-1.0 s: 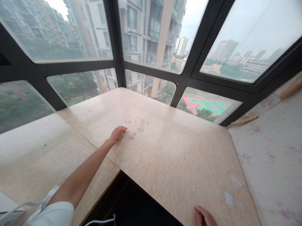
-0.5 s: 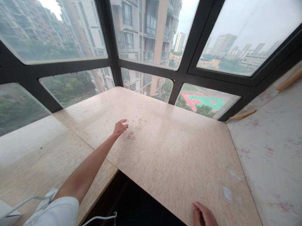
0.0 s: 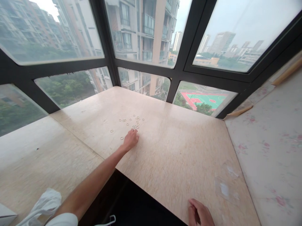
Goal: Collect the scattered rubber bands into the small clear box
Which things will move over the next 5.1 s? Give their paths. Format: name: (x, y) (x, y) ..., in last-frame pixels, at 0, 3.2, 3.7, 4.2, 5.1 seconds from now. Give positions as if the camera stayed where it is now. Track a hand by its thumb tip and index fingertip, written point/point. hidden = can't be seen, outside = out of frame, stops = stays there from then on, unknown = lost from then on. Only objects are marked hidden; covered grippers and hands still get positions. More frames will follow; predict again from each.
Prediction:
left hand: (138, 135)/(137, 133) (126, 122)/(127, 121) (155, 132)/(155, 132) (161, 135)/(160, 134) (150, 122)/(152, 118)

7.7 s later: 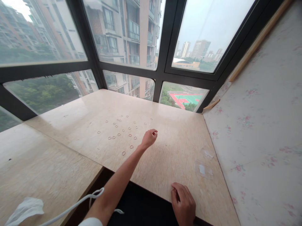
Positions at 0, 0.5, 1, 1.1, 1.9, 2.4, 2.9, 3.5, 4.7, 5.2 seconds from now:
red rubber band: (124, 153) (124, 153) (124, 153) (124, 153) (124, 153) (123, 153) (127, 151) (196, 157) hidden hidden
left hand: (156, 133)/(157, 133) (168, 162)/(168, 163) (165, 167)/(166, 167) (164, 168)/(165, 167) (145, 167)/(147, 165) (124, 153)/(124, 152) (128, 149)/(127, 151) (196, 156)/(196, 157) (163, 153)/(165, 153) (163, 155)/(167, 154)
right hand: (175, 188)/(172, 186) (180, 187)/(175, 184) (187, 182)/(180, 179) (186, 182)/(179, 183) (172, 187)/(184, 204) (168, 177)/(174, 195) (168, 176)/(172, 195) (170, 176)/(169, 192) (151, 144)/(150, 144) (151, 139)/(150, 140)

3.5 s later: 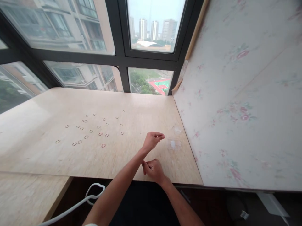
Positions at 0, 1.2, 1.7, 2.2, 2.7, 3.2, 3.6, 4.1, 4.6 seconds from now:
dark rubber band: (122, 133) (122, 133) (121, 133) (134, 132) (172, 137) (171, 139) hidden hidden hidden
left hand: (164, 137)/(164, 137) (137, 142)/(139, 142) (137, 145)/(140, 142) (137, 144)/(141, 142) (137, 143)/(140, 142) (137, 143)/(140, 142) (126, 140)/(129, 139) (104, 135)/(105, 137) (106, 137)/(105, 137)
right hand: (143, 162)/(144, 175) (117, 139)/(118, 139) (123, 133)/(123, 134) (133, 133)/(133, 133) (173, 136)/(174, 138) (173, 138)/(172, 140) (166, 155)/(165, 156) (165, 155)/(165, 154) (166, 154)/(165, 154)

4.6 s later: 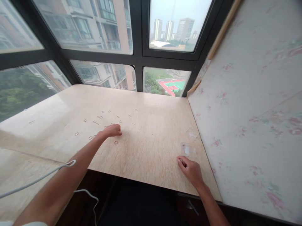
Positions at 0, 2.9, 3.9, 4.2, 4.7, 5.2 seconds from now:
red rubber band: (116, 143) (122, 137) (184, 144) stops
left hand: (120, 134)/(118, 134) (151, 140)/(153, 137) (152, 139)/(155, 139) (152, 139)/(155, 139) (150, 140)/(153, 139) (114, 130)/(114, 129)
right hand: (179, 160)/(177, 159) (122, 139)/(121, 139) (186, 143)/(188, 146) (185, 144)/(186, 145) (178, 156)/(177, 157) (175, 160)/(172, 157)

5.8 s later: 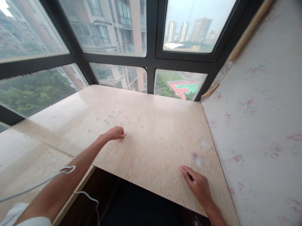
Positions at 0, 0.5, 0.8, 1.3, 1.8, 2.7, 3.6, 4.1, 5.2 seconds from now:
red rubber band: (124, 136) (161, 139) (196, 151) (195, 155) stops
olive rubber band: (142, 126) (142, 126) (142, 126) (142, 126) (142, 126) (142, 127) (193, 144) hidden hidden
left hand: (122, 136)/(121, 137) (163, 139)/(158, 140) (195, 149)/(194, 151) (190, 147)/(191, 148) (157, 145)/(160, 146) (153, 141)/(156, 140) (154, 140)/(156, 140) (154, 139)/(154, 138) (137, 118)/(137, 119)
right hand: (184, 171)/(181, 168) (184, 170)/(180, 167) (185, 169)/(181, 167) (186, 170)/(181, 168) (181, 168)/(178, 168) (142, 127)/(143, 127) (192, 144)/(194, 146) (210, 156)/(209, 157) (189, 176)/(187, 174)

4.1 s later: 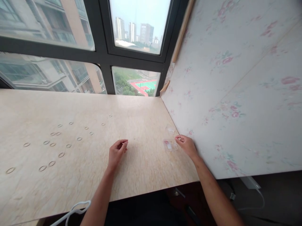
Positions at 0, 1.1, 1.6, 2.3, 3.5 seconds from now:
olive rubber band: (103, 124) (103, 124) (103, 127) (127, 122) hidden
left hand: (127, 143)/(127, 142) (101, 126)/(101, 127) (102, 128)/(102, 129) (127, 122)/(125, 123) (147, 140)/(149, 141)
right hand: (176, 139)/(175, 140) (166, 162)/(164, 161) (166, 159)/(164, 159) stops

